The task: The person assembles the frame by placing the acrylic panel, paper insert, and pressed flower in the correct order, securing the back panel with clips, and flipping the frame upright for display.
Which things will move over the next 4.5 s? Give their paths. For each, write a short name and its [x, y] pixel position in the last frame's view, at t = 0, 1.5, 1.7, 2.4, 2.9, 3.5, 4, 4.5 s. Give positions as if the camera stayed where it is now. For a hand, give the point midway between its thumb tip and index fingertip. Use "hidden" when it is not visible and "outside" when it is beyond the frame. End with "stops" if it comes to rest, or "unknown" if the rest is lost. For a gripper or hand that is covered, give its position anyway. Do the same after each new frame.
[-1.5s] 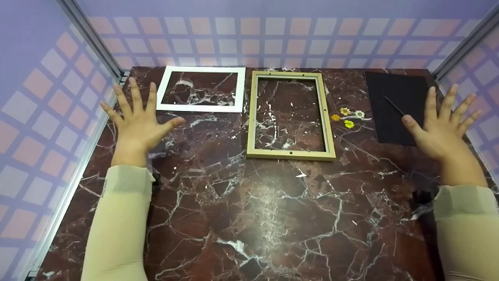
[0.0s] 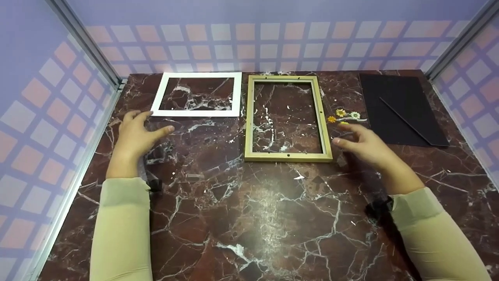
clear acrylic panel: [192, 151] [192, 151] [191, 152] [184, 144] [181, 132] [180, 121] [195, 112] [225, 106]
left hand: [159, 115] [150, 141] [147, 133] [136, 123] [127, 115] [119, 109] [142, 107] [170, 111]
right hand: [332, 129] [323, 141] stops

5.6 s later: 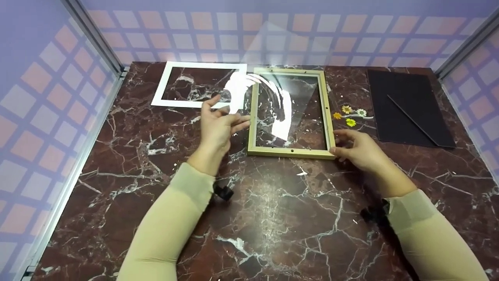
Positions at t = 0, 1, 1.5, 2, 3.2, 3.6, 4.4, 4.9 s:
clear acrylic panel: [274, 87] [289, 109] stops
left hand: [228, 104] [246, 116] [254, 119] [251, 120] [253, 128] [252, 129] [252, 131] [243, 124]

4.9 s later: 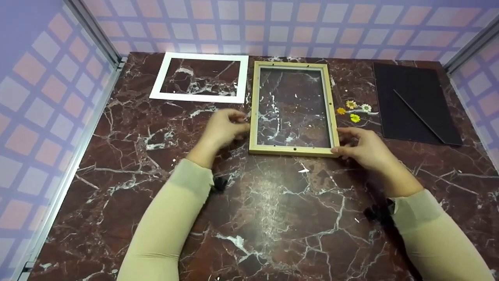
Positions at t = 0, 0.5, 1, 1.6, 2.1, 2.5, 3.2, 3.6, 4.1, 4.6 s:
white paper mat insert: [201, 77] [201, 77] [202, 76] [200, 78] [202, 73] [200, 73] [201, 73] [192, 63] [203, 60] [227, 67]
left hand: [244, 119] [182, 90] [158, 87] [160, 92] [157, 87] [152, 83] [154, 83] [145, 83] [150, 81] [170, 73]

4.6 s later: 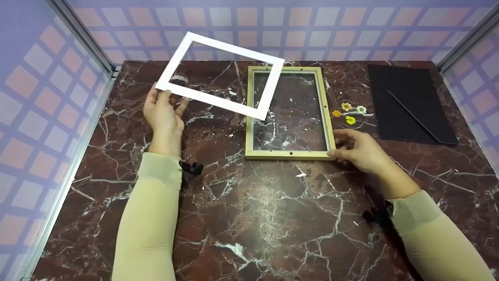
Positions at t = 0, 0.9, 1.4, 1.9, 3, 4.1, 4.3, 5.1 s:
white paper mat insert: [221, 74] [248, 91] [263, 105] [265, 113] [282, 118] stops
left hand: [164, 82] [185, 78] [206, 79] [211, 79] [241, 78] [249, 90] [250, 92] [250, 123]

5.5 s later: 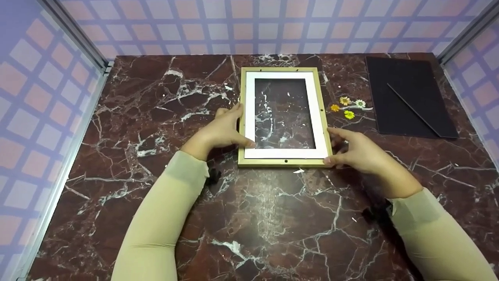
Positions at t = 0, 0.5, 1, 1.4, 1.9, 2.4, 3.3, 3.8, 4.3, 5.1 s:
yellow pressed flower: [349, 115] [349, 115] [349, 115] [349, 115] [349, 115] [347, 114] [347, 113] [348, 111] [340, 106] [308, 123]
right hand: [322, 142] [323, 141] [326, 133] [352, 98] [349, 101] [346, 110] [346, 112] [346, 109] [339, 106] [309, 123]

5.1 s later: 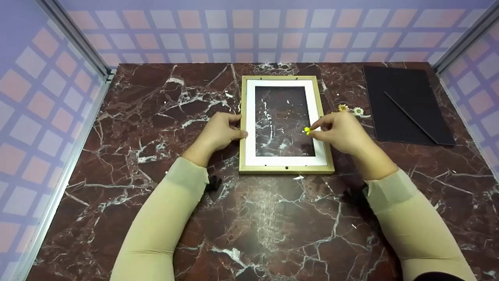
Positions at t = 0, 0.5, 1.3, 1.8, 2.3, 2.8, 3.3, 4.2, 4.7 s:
yellow pressed flower: [307, 130] [300, 143] stops
right hand: [308, 130] [299, 140] [320, 119] [345, 104] [357, 95] [355, 103] [357, 108] stops

